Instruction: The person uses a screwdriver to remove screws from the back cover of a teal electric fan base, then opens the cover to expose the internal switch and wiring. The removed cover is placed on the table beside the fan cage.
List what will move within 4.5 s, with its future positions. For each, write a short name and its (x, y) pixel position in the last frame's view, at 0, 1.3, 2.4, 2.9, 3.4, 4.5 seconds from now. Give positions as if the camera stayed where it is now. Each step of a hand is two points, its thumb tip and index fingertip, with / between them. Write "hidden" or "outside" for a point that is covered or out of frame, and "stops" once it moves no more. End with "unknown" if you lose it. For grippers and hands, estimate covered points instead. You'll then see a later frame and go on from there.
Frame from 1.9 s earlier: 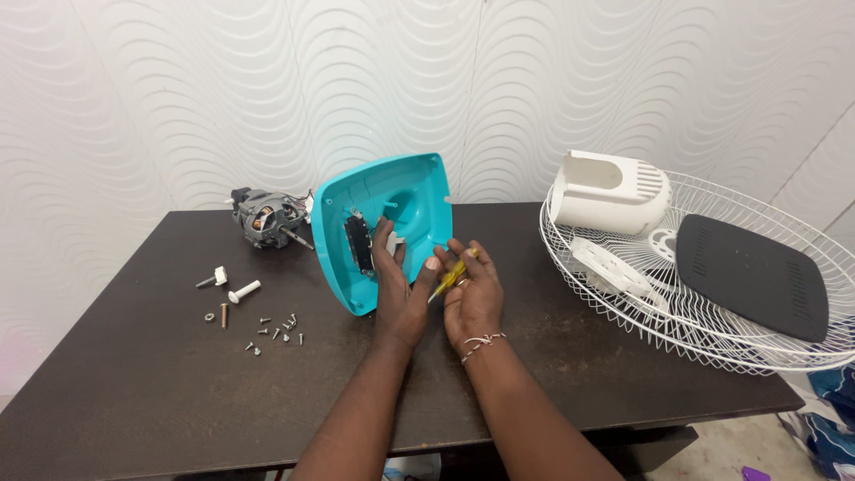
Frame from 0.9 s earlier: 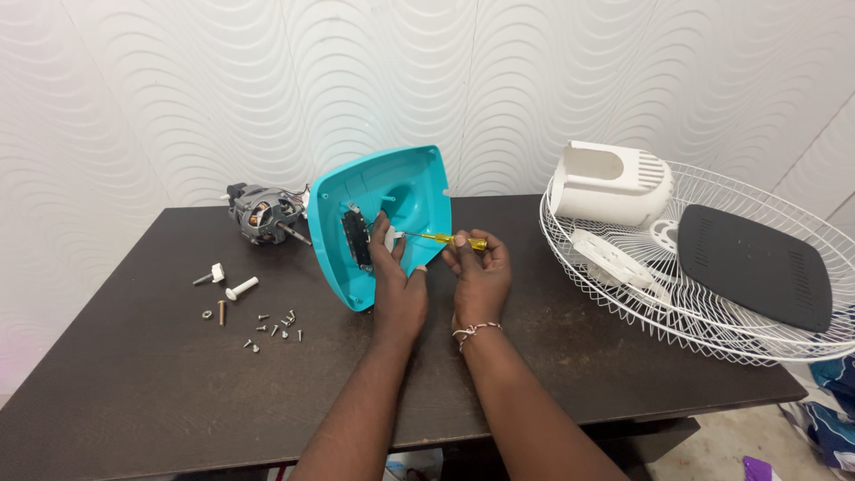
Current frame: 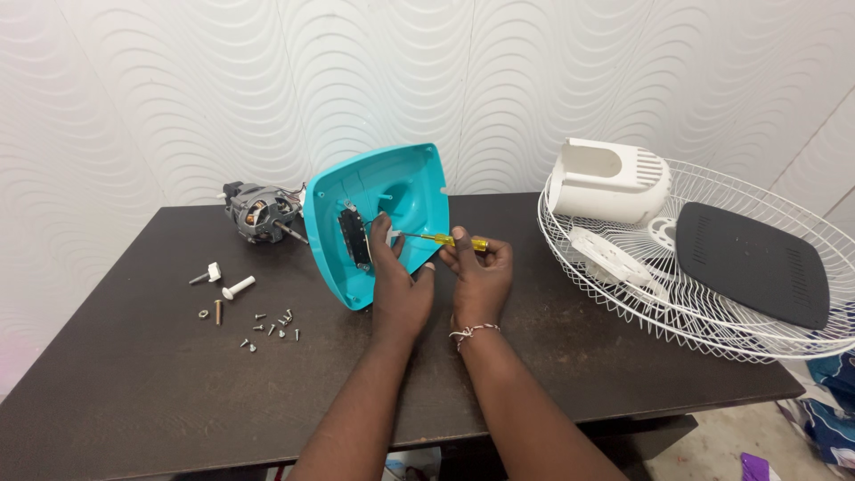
teal fan base: (375, 220) (361, 208) (369, 213) (372, 214) stops
yellow-handled screwdriver: (452, 240) (428, 243) (427, 243) (426, 244) stops
left hand: (428, 266)/(383, 215) (364, 248)/(366, 213) (370, 259)/(373, 225) (375, 262)/(381, 224) (375, 259)/(382, 225) (375, 265)/(387, 231)
right hand: (458, 231)/(475, 239) (432, 236)/(448, 239) (434, 233)/(451, 239) (424, 240)/(441, 240) (421, 245)/(441, 243) (413, 248)/(438, 250)

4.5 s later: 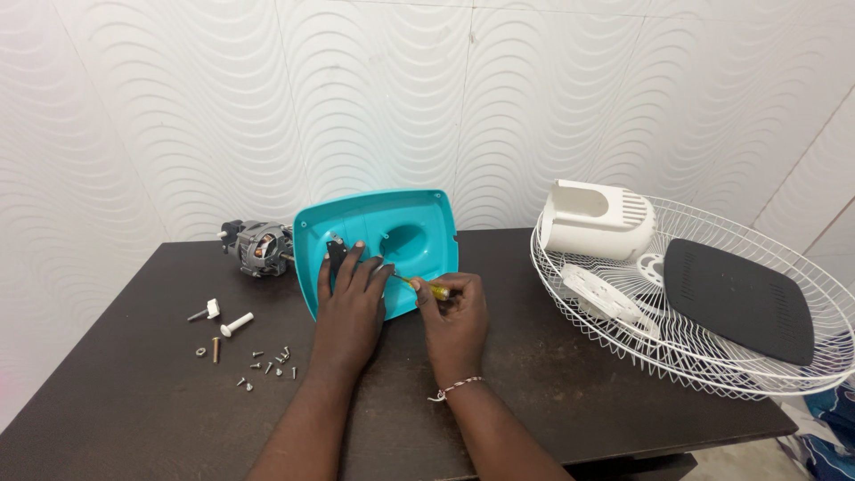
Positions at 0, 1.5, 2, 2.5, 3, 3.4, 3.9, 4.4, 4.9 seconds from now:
yellow-handled screwdriver: (423, 286) (422, 293) (417, 292) (418, 288) (420, 282) (408, 297) (416, 280) (419, 277) (421, 275)
right hand: (414, 284)/(438, 287) (410, 285)/(416, 287) (402, 292)/(412, 282) (410, 292)/(419, 282) (415, 285)/(422, 275) (402, 300)/(402, 286) (414, 290)/(414, 268) (422, 286)/(425, 263) (421, 284)/(430, 258)

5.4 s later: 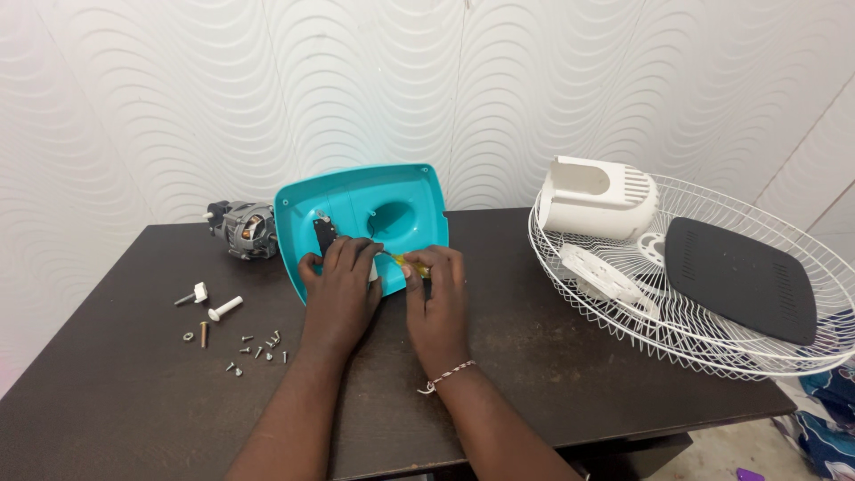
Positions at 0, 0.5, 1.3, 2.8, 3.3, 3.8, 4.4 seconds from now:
yellow-handled screwdriver: (407, 263) (442, 264) (406, 258) (397, 248) (402, 256) (408, 253) (414, 255)
left hand: (377, 280)/(377, 246) (379, 284)/(371, 234) (380, 280)/(369, 229) (376, 278)/(373, 232) stops
right hand: (407, 266)/(410, 254) (436, 263)/(434, 239) (379, 249)/(392, 257) (378, 253)/(388, 244) (382, 248)/(395, 254) (387, 255)/(395, 246) (390, 250)/(399, 252)

